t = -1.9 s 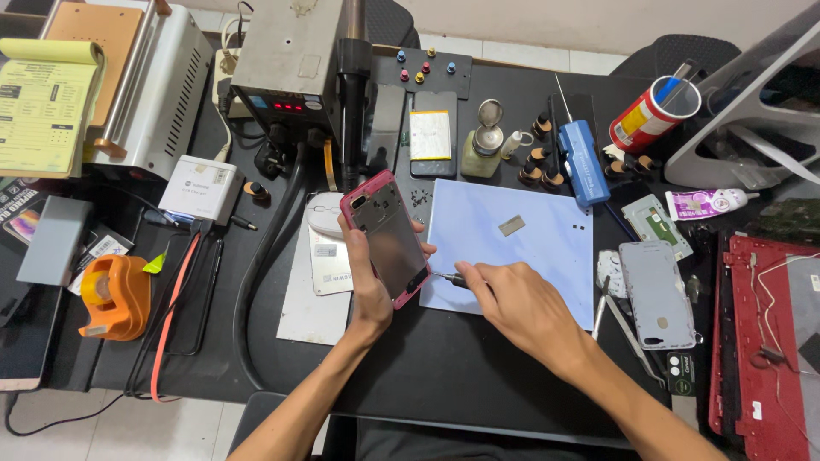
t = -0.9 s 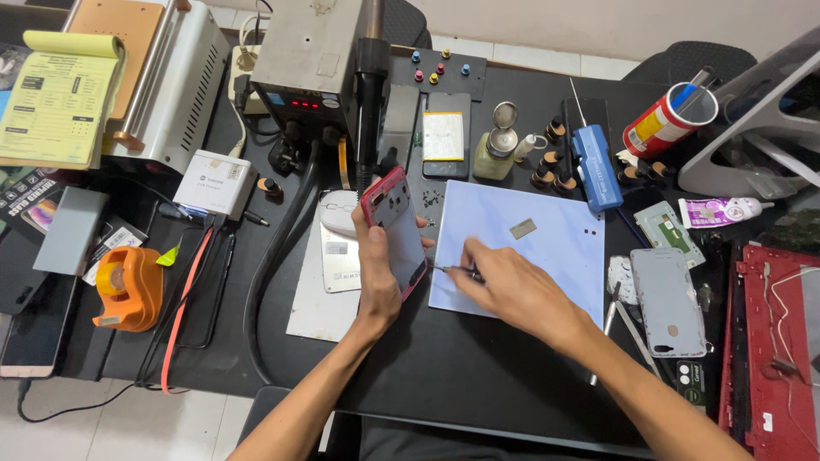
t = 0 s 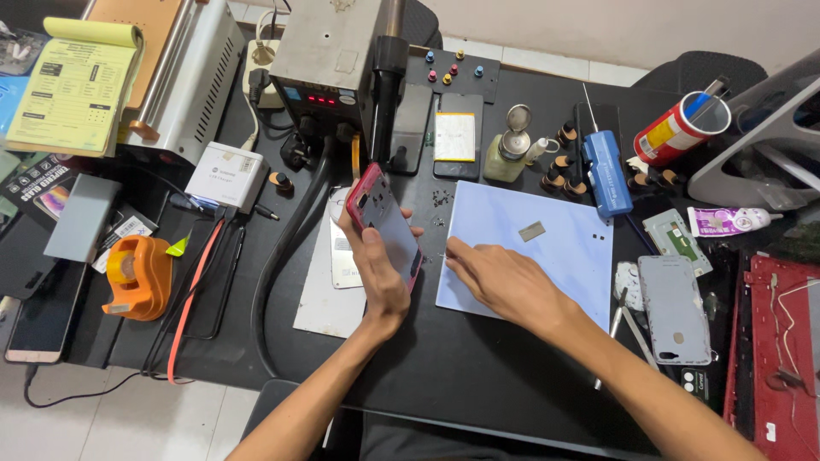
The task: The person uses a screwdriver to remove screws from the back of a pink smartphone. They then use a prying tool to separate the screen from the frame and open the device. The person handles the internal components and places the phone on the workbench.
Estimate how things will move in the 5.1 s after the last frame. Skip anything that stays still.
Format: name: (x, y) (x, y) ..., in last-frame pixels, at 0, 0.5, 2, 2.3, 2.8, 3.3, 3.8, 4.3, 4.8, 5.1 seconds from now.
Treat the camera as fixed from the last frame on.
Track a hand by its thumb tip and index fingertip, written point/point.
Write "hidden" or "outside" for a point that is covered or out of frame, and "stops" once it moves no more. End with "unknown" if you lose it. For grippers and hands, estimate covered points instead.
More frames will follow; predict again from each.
pink smartphone: (387, 230) (386, 232) (586, 300) (578, 314) (573, 326) (560, 315) stops
black and silver precision screwdriver: hidden hidden (639, 314) (649, 316) (649, 296) (672, 286) (639, 319) stops
left hand: (369, 228)/(362, 190) (368, 231)/(362, 193) (544, 245)/(627, 290) (559, 266)/(617, 307) (545, 272)/(612, 322) (575, 312)/(580, 289) (567, 308)/(569, 279) (569, 312)/(572, 278) (569, 312)/(572, 286) (567, 313)/(573, 286)
right hand: (452, 267)/(457, 254) (446, 260)/(442, 249) (643, 289)/(673, 275) (654, 290)/(651, 284) (631, 302)/(654, 298) (666, 299)/(679, 290) (628, 329)/(632, 311) (620, 330)/(626, 313) stops

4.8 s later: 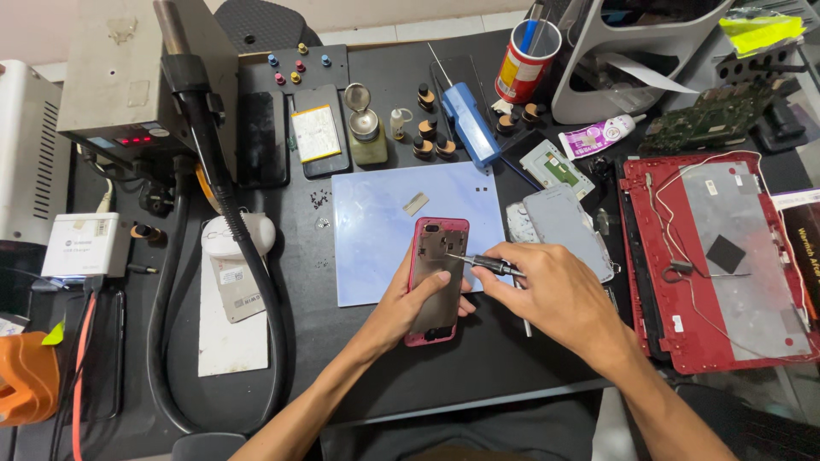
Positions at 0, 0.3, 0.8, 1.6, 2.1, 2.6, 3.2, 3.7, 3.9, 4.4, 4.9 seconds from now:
pink smartphone: (436, 280) (437, 281) (438, 282) (440, 281) (439, 281) (438, 283) (438, 279) (434, 277) (426, 277) (233, 280) (225, 283)
black and silver precision screwdriver: (493, 265) (494, 266) (495, 266) (493, 274) (494, 273) (479, 271) (486, 266) (488, 268) (483, 267) (386, 268) (314, 269)
left hand: (445, 275)/(450, 247) (444, 276)/(450, 248) (446, 275)/(450, 242) (453, 280)/(451, 245) (451, 281)/(450, 244) (451, 281)/(449, 242) (449, 276)/(448, 241) (443, 273)/(441, 236) (434, 270)/(427, 231) (235, 267)/(240, 247) (224, 268)/(202, 245)
right hand: (479, 279)/(488, 259) (479, 280)/(486, 259) (482, 277)/(492, 264) (470, 287)/(495, 245) (478, 285)/(496, 250) (482, 271)/(481, 255) (474, 276)/(476, 253) (475, 277)/(486, 255) (468, 274)/(481, 252) (363, 268)/(341, 251) (321, 258)/(324, 258)

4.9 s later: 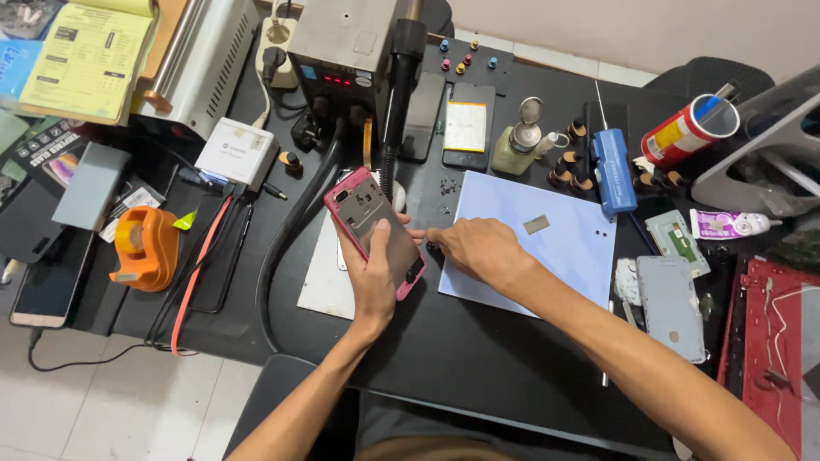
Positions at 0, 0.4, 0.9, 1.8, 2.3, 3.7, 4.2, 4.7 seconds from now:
pink smartphone: (374, 234) (387, 242) (497, 279) (556, 287) (562, 265) (533, 272) stops
black and silver precision screwdriver: (433, 248) (522, 258) (649, 272) (636, 286) stops
left hand: (383, 221)/(364, 192) (399, 232)/(390, 205) (511, 280)/(513, 248) (528, 314)/(572, 256) (523, 277)/(496, 189) (567, 284)/(520, 204) (569, 286)/(520, 208) (575, 286)/(522, 207)
right hand: (443, 241)/(442, 241) (485, 236)/(491, 221) (637, 276)/(660, 251) (644, 290)/(589, 294) (585, 307)/(589, 294) (550, 339)/(543, 300) (551, 340)/(546, 304) (548, 342)/(544, 306)

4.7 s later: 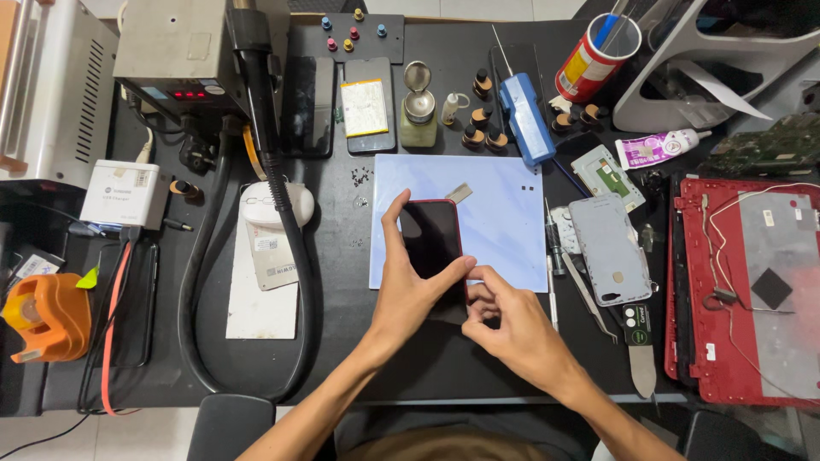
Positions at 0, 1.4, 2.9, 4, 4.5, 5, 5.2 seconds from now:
pink smartphone: (436, 257) (434, 266) (456, 290) (460, 288) (458, 291) (453, 282) (452, 285)
left hand: (472, 263)/(407, 192) (480, 272)/(403, 180) (443, 259)/(442, 222) (492, 296)/(442, 226) (491, 299)/(442, 227) (469, 309)/(453, 224) (467, 316)/(465, 230)
right hand: (465, 324)/(457, 287) (471, 341)/(459, 291) (481, 284)/(477, 272) (494, 270)/(483, 242) (493, 269)/(482, 247) (505, 277)/(483, 265) (502, 284)/(488, 279)

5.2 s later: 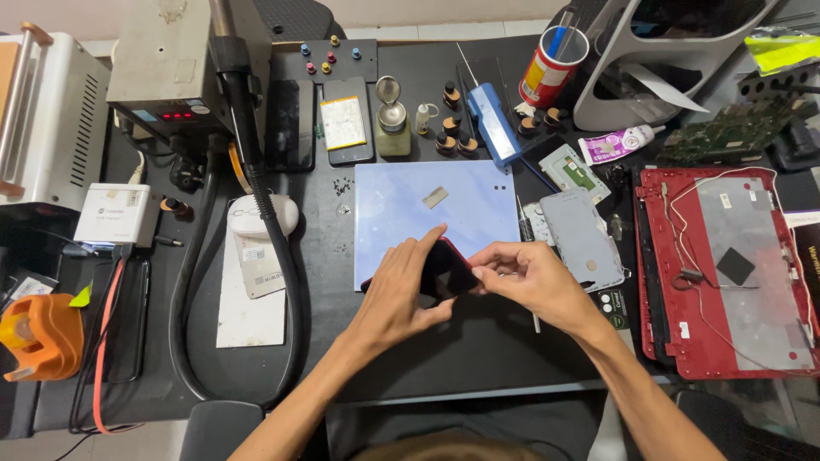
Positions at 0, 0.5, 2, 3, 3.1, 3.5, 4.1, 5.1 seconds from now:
pink smartphone: (433, 278) (445, 295) (415, 246) (415, 246) (415, 246) (418, 248) (457, 284) (456, 280)
left hand: (448, 306)/(439, 224) (453, 328)/(455, 234) (418, 261)/(387, 211) (419, 261)/(390, 212) (419, 260)/(388, 213) (422, 262)/(386, 212) (470, 309)/(434, 234) (473, 323)/(433, 235)
right hand: (479, 273)/(467, 271) (486, 287)/(465, 265) (452, 300)/(444, 276) (456, 306)/(441, 277) (454, 307)/(441, 276) (454, 302)/(448, 279) (483, 270)/(479, 221) (492, 252)/(481, 241)

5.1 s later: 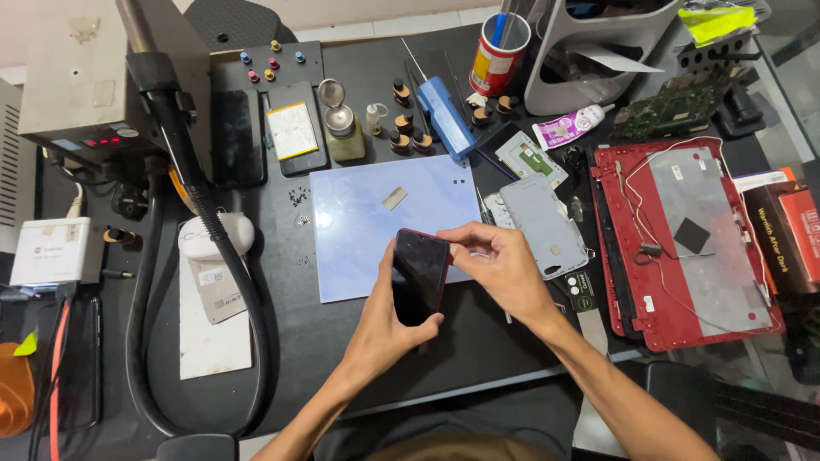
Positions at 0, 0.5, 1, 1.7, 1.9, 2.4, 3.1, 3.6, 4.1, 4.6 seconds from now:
pink smartphone: (418, 280) (430, 289) (438, 311) (429, 296) (434, 297) (438, 309) (446, 321) (405, 284) (374, 259) (374, 260)
left hand: (438, 321)/(391, 236) (423, 340)/(411, 240) (419, 360)/(430, 262) (422, 348)/(417, 246) (422, 350)/(419, 248) (418, 356)/(431, 258) (423, 371)/(442, 267) (411, 308)/(410, 241) (380, 276)/(371, 219) (379, 275)/(372, 220)
right hand: (450, 249)/(439, 238) (469, 271)/(444, 237) (466, 278)/(450, 272) (468, 287)/(434, 249) (466, 286)/(435, 253) (466, 276)/(451, 272) (469, 278)/(458, 281) (456, 247)/(443, 246) (400, 325)/(387, 274) (398, 323)/(390, 271)

